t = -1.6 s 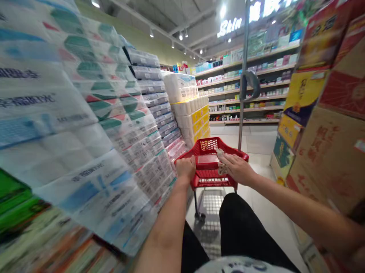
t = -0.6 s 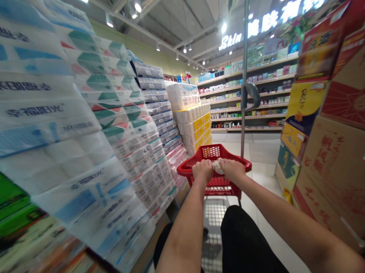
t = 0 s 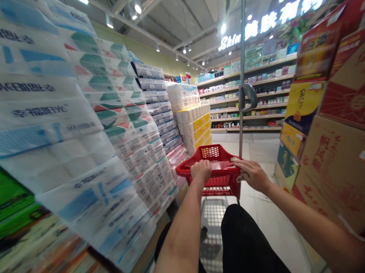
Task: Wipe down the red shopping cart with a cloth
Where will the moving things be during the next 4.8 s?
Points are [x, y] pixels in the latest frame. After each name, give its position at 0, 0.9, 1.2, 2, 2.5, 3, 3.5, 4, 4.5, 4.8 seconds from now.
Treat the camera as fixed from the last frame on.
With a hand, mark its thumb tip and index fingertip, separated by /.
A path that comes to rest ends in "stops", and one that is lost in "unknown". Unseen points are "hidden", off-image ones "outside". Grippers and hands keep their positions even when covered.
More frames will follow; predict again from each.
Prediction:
small white cloth: [242, 176] [225, 172] [233, 166] [204, 162] [203, 174] [202, 178] [203, 179] [197, 178] [193, 176] [199, 177]
left hand: [208, 162]/[208, 165] [214, 162]/[212, 165] [213, 162]/[211, 165] [211, 168]/[210, 161] [199, 170]/[198, 170] [198, 173]/[198, 172] [199, 173]/[200, 171] [193, 172]/[195, 171] [190, 170]/[192, 171] [195, 173]/[196, 168]
right hand: [243, 170]/[234, 165] [227, 165]/[225, 162] [236, 163]/[234, 156] [226, 160]/[231, 167] [229, 160]/[232, 166] [233, 159]/[235, 166] stops

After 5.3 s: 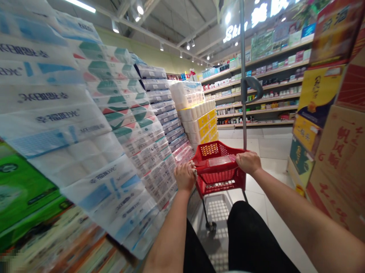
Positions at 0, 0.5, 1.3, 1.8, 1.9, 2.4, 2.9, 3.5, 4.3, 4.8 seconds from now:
red shopping cart: [220, 168] [220, 167] [220, 167] [220, 166] [219, 167] [218, 167] [220, 170] [223, 174] [212, 176] [210, 181]
small white cloth: [194, 171] [201, 172] [193, 166] [200, 164] [200, 164] [201, 168] [210, 165] [225, 168] [210, 164] [208, 169]
left hand: [192, 168]/[194, 163] [198, 168]/[199, 163] [192, 168]/[192, 163] [201, 172]/[200, 162] [201, 171]/[200, 161] [201, 166]/[197, 159] [214, 168]/[205, 158] [224, 169]/[224, 159] [201, 167]/[200, 169] [201, 168]/[201, 170]
right hand: [238, 155]/[240, 161] [238, 155]/[239, 161] [238, 155]/[240, 161] [237, 156]/[240, 162] [237, 156]/[240, 162] [234, 157]/[237, 162] [235, 158]/[238, 163] [235, 158]/[237, 163] [213, 169]/[208, 160] [211, 175]/[206, 166]

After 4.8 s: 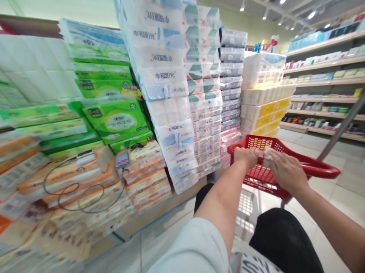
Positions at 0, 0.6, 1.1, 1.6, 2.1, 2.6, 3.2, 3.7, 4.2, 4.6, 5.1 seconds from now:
red shopping cart: [263, 168] [268, 162] [268, 161] [272, 162] [269, 159] [270, 158] [268, 160] [272, 160] stops
small white cloth: [268, 156] [289, 156] [289, 158] [293, 155] [293, 153] [288, 154] [295, 157] [299, 158] [301, 169] [310, 173] [315, 169]
left hand: [257, 152]/[254, 154] [256, 150]/[253, 152] [255, 150]/[252, 152] [276, 145]/[272, 150] [274, 146]/[268, 151] [273, 144]/[268, 149] [276, 147]/[272, 151] stops
right hand: [269, 163]/[266, 153] [291, 163]/[285, 153] [292, 164]/[289, 153] [293, 159]/[295, 161] [292, 155]/[292, 158] [287, 150]/[292, 155] [296, 157]/[295, 161] [301, 156]/[299, 162] [297, 156]/[298, 165] [303, 157]/[303, 166] [308, 148]/[309, 158]

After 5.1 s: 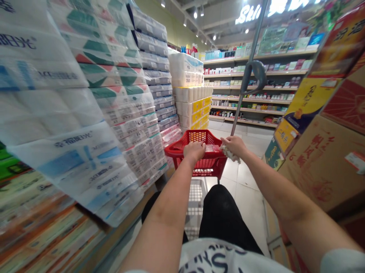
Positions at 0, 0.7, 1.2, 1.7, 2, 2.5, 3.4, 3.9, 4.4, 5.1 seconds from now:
red shopping cart: [204, 155] [204, 156] [206, 158] [203, 158] [203, 156] [201, 155] [212, 158] [213, 158] [212, 158] [207, 158]
small white cloth: [229, 152] [228, 155] [225, 159] [222, 157] [217, 158] [206, 153] [195, 163] [189, 160] [194, 156] [203, 144]
left hand: [204, 143]/[203, 147] [203, 145]/[201, 149] [202, 146]/[201, 150] [225, 145]/[226, 133] [217, 155]/[218, 152] [209, 155]/[206, 145] [192, 153]/[192, 152] [189, 151]/[189, 154] [191, 153]/[192, 149] unknown
right hand: [223, 138]/[225, 145] [226, 153]/[224, 153] [224, 162]/[220, 154] [221, 136]/[216, 136] [224, 147]/[223, 154] [217, 152]/[215, 158] [243, 150]/[238, 156] [245, 150]/[240, 156] [237, 149]/[234, 152] [203, 145]/[202, 146]

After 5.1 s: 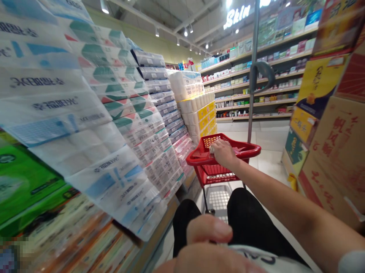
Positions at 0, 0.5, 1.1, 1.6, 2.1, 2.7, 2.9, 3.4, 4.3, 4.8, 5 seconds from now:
small white cloth: [212, 149] [218, 149] [221, 153] [194, 152] [205, 159] [177, 159] [203, 157] [201, 158] [203, 166] [228, 155] [229, 159]
right hand: [213, 150]/[211, 151] [219, 151]/[218, 152] [225, 146]/[223, 148] [229, 150]/[232, 156] [232, 150]/[235, 155] [234, 150]/[236, 155] [233, 150]/[236, 155] [230, 150]/[233, 155] [234, 150]/[236, 155] [231, 152]/[233, 156] [230, 149]/[230, 152]

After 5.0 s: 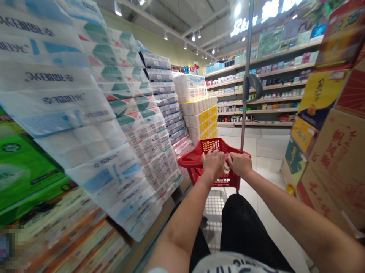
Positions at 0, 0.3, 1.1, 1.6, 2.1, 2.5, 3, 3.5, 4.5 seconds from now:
red shopping cart: [214, 164] [214, 165] [214, 167] [214, 166] [214, 166] [215, 163] [211, 157] [212, 160] [210, 167]
small white cloth: [226, 164] [213, 159] [213, 156] [214, 156] [216, 155] [218, 155] [214, 154] [223, 154] hidden
right hand: [228, 154]/[228, 157] [213, 156]/[211, 152] [211, 157]/[212, 159] unknown

